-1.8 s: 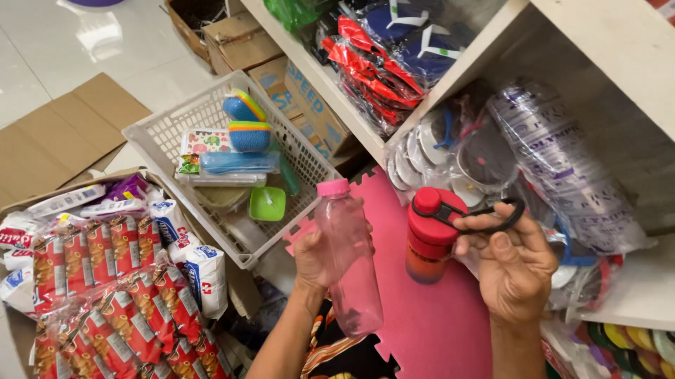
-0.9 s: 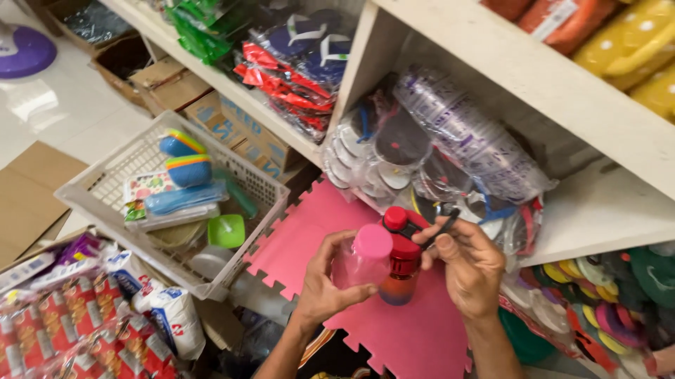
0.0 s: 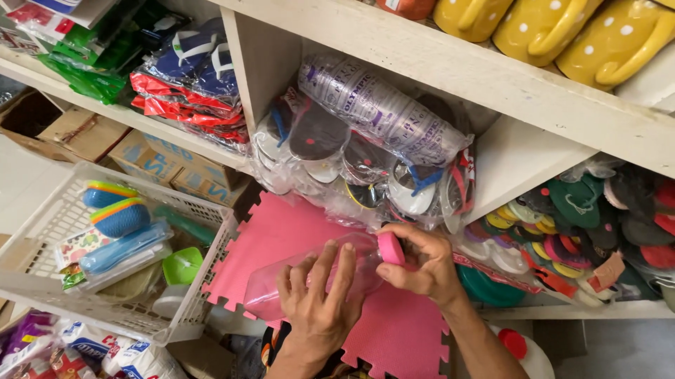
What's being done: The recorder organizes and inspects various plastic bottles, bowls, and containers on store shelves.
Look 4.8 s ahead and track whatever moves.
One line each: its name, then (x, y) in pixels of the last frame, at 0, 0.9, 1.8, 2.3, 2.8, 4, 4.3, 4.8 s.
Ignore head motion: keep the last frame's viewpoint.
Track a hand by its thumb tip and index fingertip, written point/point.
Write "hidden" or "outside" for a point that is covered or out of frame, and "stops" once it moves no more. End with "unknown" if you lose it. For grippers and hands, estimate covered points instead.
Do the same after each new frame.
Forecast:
clear pink bottle with pink cap: (322, 275) (321, 282) (339, 314) (335, 312) (328, 312) (340, 281) (348, 269) (370, 254)
red metallic gradient bottle with black strap: (364, 258) (376, 241) (388, 276) (385, 274) hidden hidden (349, 263) (362, 253)
left hand: (359, 277)/(347, 244) (359, 267)/(356, 241) (350, 308)/(363, 268) (335, 289)/(367, 266) (319, 271)/(367, 271) (348, 264)/(355, 227) (353, 258)/(364, 216) (380, 237)/(366, 207)
right hand: (384, 269)/(381, 236) (376, 231)/(387, 241) (397, 259)/(358, 239) (392, 246)/(364, 233) (373, 245)/(346, 225) (393, 209)/(367, 210) (377, 230)/(363, 203) (404, 246)/(395, 200)

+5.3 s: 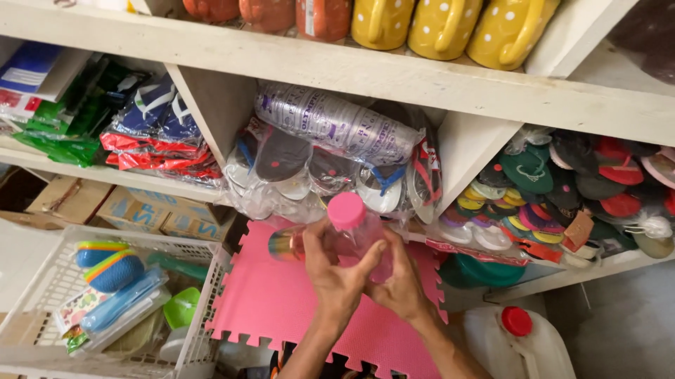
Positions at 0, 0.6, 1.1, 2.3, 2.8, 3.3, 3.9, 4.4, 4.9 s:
clear pink bottle with pink cap: (359, 238) (423, 230) (475, 247) outside outside outside outside outside outside
red metallic gradient bottle with black strap: (301, 243) (353, 267) (372, 272) (377, 271) hidden hidden (367, 273) (376, 270) (388, 261)
left hand: (379, 245)/(334, 218) (342, 249)/(332, 234) (366, 246)/(368, 241) (368, 249)/(373, 243) unknown
right hand: (361, 277)/(379, 226) (434, 244)/(397, 215) (476, 239)/(423, 224) outside outside outside outside outside outside

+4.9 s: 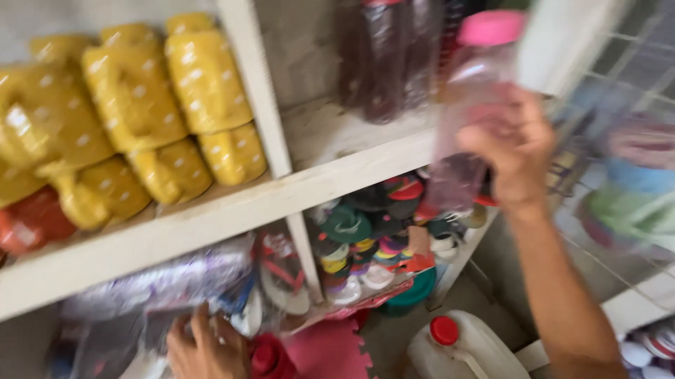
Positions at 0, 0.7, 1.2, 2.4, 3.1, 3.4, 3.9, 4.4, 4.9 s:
clear pink bottle with pink cap: (472, 114) (497, 17) outside (520, 2) (528, 5) (533, 8) stops
red metallic gradient bottle with black strap: (270, 359) (270, 359) (270, 359) (270, 359) (270, 359) (270, 359) (270, 359) (270, 359) (273, 378)
left hand: (226, 316)/(212, 301) (476, 131)/(445, 61) (462, 116)/(435, 61) (459, 115)/(439, 71) (460, 117)/(443, 75) (451, 116)/(440, 78) (402, 230)/(407, 205) outside outside/(264, 355)
right hand: (462, 135)/(489, 85) (467, 103)/(534, 5) (484, 39)/outside (494, 69)/(544, 3) (495, 78)/(486, 56) (482, 79)/(472, 75) (429, 179)/(428, 171) (351, 312)/(356, 297) outside/(275, 330)

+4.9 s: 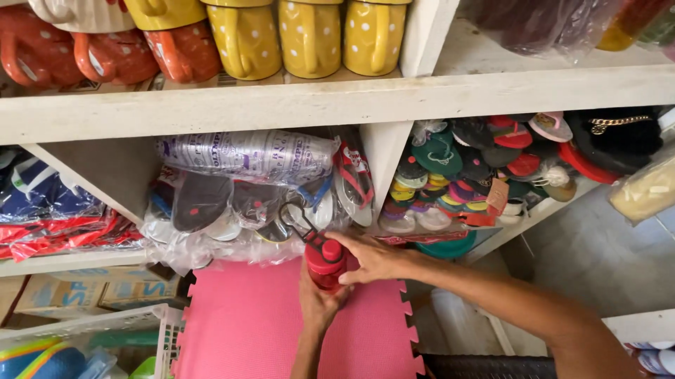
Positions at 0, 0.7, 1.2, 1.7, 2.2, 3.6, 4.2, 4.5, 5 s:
red metallic gradient bottle with black strap: (327, 267) (353, 290) (351, 297) (334, 283) (347, 241) outside outside outside outside
plastic-wrapped pair of dark bottles with red lids: (522, 23) (522, 23) (522, 23) (522, 23) (522, 23) (522, 23) outside outside outside
left hand: (352, 285)/(311, 251) (359, 307)/(362, 268) (355, 309)/(358, 277) (358, 292)/(330, 267) (381, 263)/(324, 225) (579, 83)/outside outside outside outside
right hand: (343, 282)/(328, 232) (352, 173)/(345, 161) (343, 218)/(333, 213) (359, 234)/(344, 231) (368, 276)/(370, 185) (579, 16)/outside outside outside outside

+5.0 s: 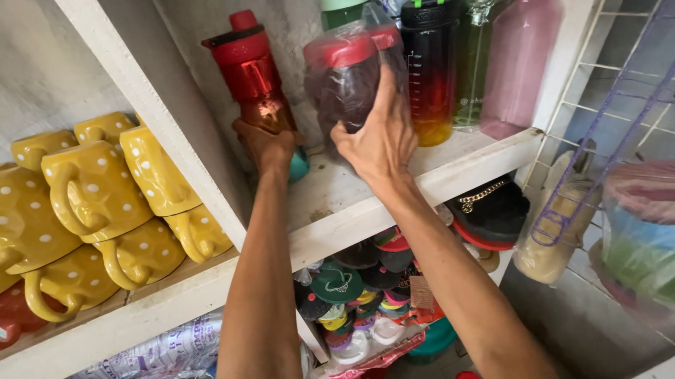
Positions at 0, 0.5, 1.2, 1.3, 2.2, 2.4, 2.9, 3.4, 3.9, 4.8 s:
red metallic gradient bottle with black strap: (259, 100) (299, 85) (312, 73) (310, 68) (308, 76) stops
plastic-wrapped pair of dark bottles with red lids: (346, 97) (373, 96) (365, 96) (363, 95) (270, 113) (260, 101) (255, 111) (260, 105) (257, 115) (262, 108)
left hand: (301, 138)/(246, 119) (328, 126)/(281, 97) (309, 103)/(291, 83) (302, 97)/(290, 88) (277, 111)/(216, 100) (273, 122)/(208, 106) (292, 138)/(236, 124) (275, 121)/(248, 127) (352, 286)/(311, 231) outside
right hand: (342, 127)/(391, 63) (368, 114)/(425, 63) (359, 121)/(414, 64) (357, 121)/(412, 64) (304, 150)/(321, 81) (301, 133)/(313, 88) (303, 131)/(294, 79) (294, 143)/(277, 108) (295, 173)/(256, 149) (376, 136)/(372, 104)

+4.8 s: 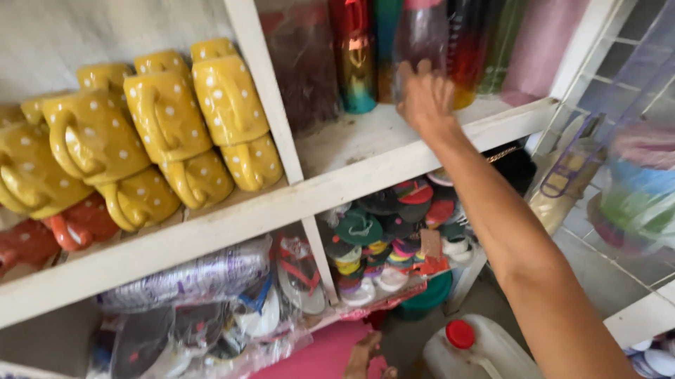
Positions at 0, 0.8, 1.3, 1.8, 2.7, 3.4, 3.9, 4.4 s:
left hand: outside/(380, 354) (294, 352)/(312, 324) outside outside outside outside outside outside
right hand: (406, 101)/(406, 70) outside/(271, 375) outside outside outside outside outside outside

